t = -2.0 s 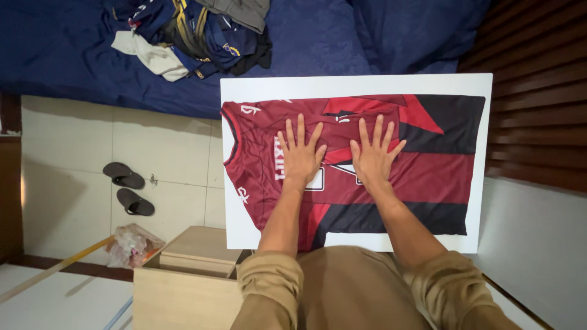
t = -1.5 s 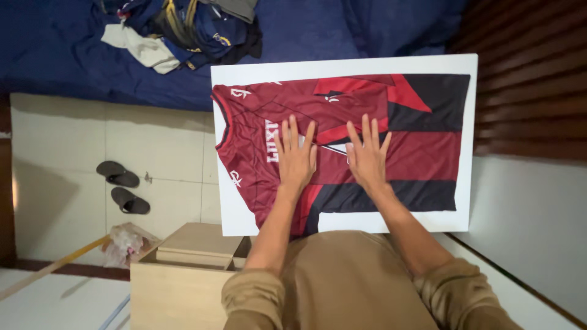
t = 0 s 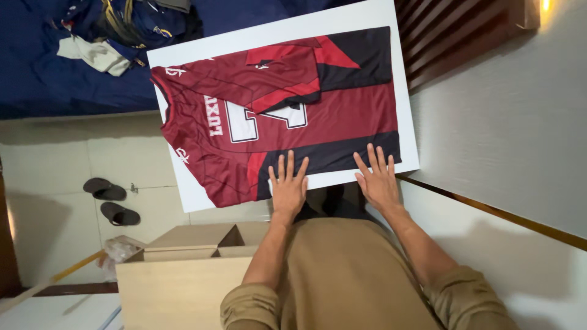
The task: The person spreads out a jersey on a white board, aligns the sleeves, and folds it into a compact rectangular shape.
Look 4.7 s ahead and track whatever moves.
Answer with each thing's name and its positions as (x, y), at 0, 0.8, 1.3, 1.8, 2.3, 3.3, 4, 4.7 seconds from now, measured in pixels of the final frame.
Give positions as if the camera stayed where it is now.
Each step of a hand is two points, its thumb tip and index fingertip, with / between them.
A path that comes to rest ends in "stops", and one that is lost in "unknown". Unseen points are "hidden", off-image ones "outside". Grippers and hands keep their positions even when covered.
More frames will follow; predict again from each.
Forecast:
maroon and black jersey: (283, 119) (295, 132) (300, 131) (302, 128) (300, 125) (279, 93) (280, 100) (279, 107)
left hand: (307, 178)/(306, 158) (294, 191)/(292, 182) (284, 197)/(283, 187) (284, 193)/(285, 185) (282, 179)/(283, 175) (256, 102)/(261, 98) (300, 135)/(300, 113) (267, 159)/(259, 141)
right hand: (355, 174)/(355, 154) (359, 190)/(356, 176) (372, 185)/(368, 176) (390, 177)/(389, 171) (403, 166)/(393, 154) (385, 84)/(377, 70) (349, 122)/(351, 99) (328, 137)/(323, 126)

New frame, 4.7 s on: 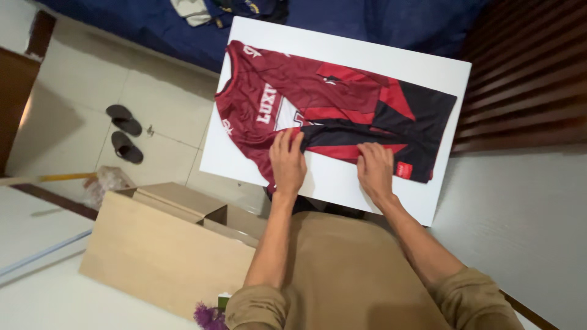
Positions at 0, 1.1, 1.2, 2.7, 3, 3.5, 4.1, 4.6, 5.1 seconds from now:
maroon and black jersey: (330, 112) (320, 103) (317, 101) (327, 87) (326, 92) (323, 83) (329, 90) (325, 94) (332, 98)
left hand: (299, 153)/(300, 133) (240, 138)/(242, 133) (239, 131)/(241, 126) (235, 100)/(234, 92) (250, 105)/(248, 83) (259, 106)/(261, 84) (290, 138)/(287, 127) (293, 132)/(292, 134) (310, 131)/(311, 132)
right hand: (360, 158)/(360, 146) (292, 155)/(297, 144) (293, 146)/(298, 134) (280, 118)/(275, 93) (273, 118)/(270, 95) (297, 107)/(296, 97) (308, 154)/(317, 150) (324, 146)/(329, 146) (356, 120)/(357, 116)

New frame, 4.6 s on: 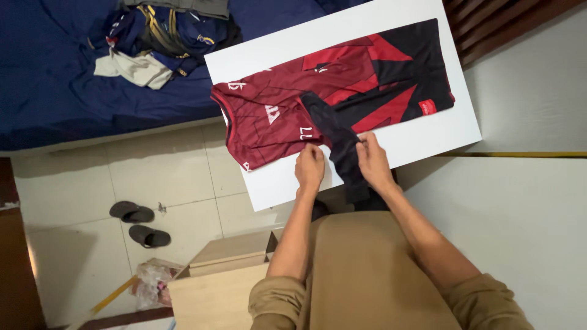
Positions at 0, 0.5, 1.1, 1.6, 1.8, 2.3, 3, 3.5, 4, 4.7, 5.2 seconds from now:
left hand: (318, 148)/(316, 150) (326, 137)/(327, 138) (320, 138)/(323, 132) (316, 137)/(319, 129) (316, 137)/(318, 128) (322, 131)/(318, 129) (321, 138)/(322, 134) (312, 137)/(315, 128) (313, 135)/(314, 129) (313, 136)/(317, 130) (318, 137)/(320, 131)
right hand: (358, 144)/(361, 142) (376, 105)/(373, 101) (365, 125)/(374, 110) (368, 103)/(365, 102) (372, 82)/(366, 86) (375, 129)/(383, 105) (400, 110)/(399, 88) (402, 93)/(404, 85) (420, 78)/(415, 75) (404, 118)/(403, 94) (436, 65)/(436, 63)

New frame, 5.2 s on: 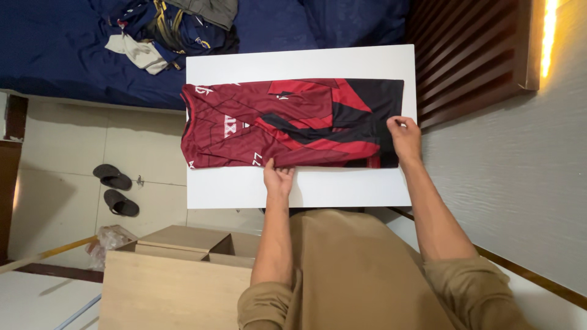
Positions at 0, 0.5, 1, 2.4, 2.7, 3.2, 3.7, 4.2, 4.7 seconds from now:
maroon and black jersey: (293, 124) (290, 123) (290, 123) (290, 123) (288, 123) (283, 125) (288, 128) (289, 135) (275, 136)
left hand: (271, 158)/(279, 152) (270, 153)/(275, 146) (276, 157)/(284, 153) (286, 156)/(289, 152) (285, 156)/(290, 155) (275, 156)/(264, 145) (288, 161)/(272, 142) (275, 167)/(268, 142) (261, 180)/(250, 163)
right hand: (388, 123)/(391, 121) (396, 130)/(392, 119) (391, 150)/(399, 131) (333, 131)/(336, 124) (342, 134)/(348, 122) (332, 153)/(322, 134) (335, 168)/(329, 147) (315, 197)/(318, 175) (292, 210)/(295, 184)

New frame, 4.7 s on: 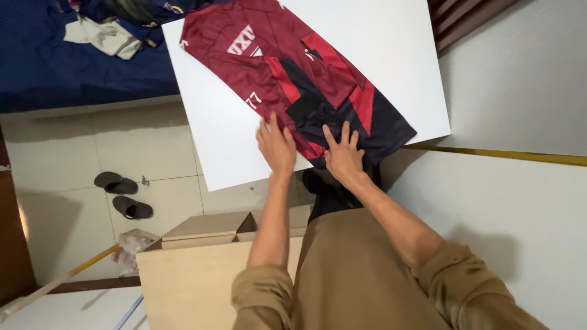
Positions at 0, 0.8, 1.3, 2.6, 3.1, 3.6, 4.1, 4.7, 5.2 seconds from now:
maroon and black jersey: (293, 78) (293, 89) (283, 95) (270, 83) (267, 79) (260, 68) (262, 59) (274, 54) (283, 67)
left hand: (287, 130)/(273, 114) (313, 176)/(300, 172) (321, 181)/(316, 179) (268, 144)/(267, 138) (258, 136)/(247, 132) (296, 110)/(280, 90) (293, 104)/(280, 84) (306, 108)/(295, 89) (321, 130)/(309, 105)
right hand: (326, 154)/(325, 126) (375, 147)/(373, 131) (384, 148)/(388, 139) (333, 71)/(333, 75) (324, 65)/(318, 62) (301, 101)/(295, 76) (303, 95)/(299, 69) (315, 99)/(313, 75) (329, 119)/(323, 95)

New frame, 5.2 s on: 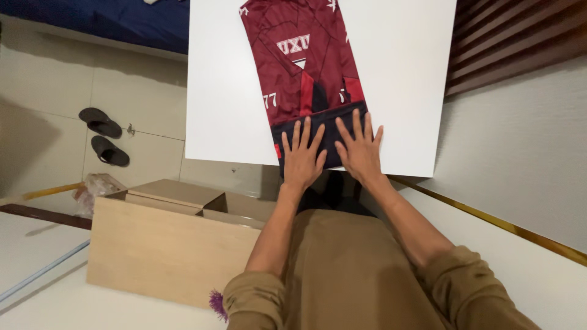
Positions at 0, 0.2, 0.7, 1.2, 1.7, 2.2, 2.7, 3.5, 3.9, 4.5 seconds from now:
maroon and black jersey: (307, 81) (306, 85) (307, 90) (303, 101) (292, 123) (301, 112) (303, 83) (299, 68) stops
left hand: (325, 153)/(321, 125) (324, 175)/(324, 145) (301, 173)/(313, 152) (290, 182)/(298, 164) (271, 183)/(266, 169) (264, 134)/(261, 130) (253, 82)/(254, 80) (247, 43)/(250, 52) (251, 48)/(250, 49) (258, 77)/(234, 56)
right hand: (336, 144)/(338, 119) (334, 164)/(331, 140) (335, 179)/(336, 150) (361, 174)/(347, 157) (358, 156)/(358, 145) (360, 106)/(360, 101) (353, 48)/(352, 47) (338, 16)/(339, 20) (337, 17)/(340, 18) (344, 70)/(351, 68)

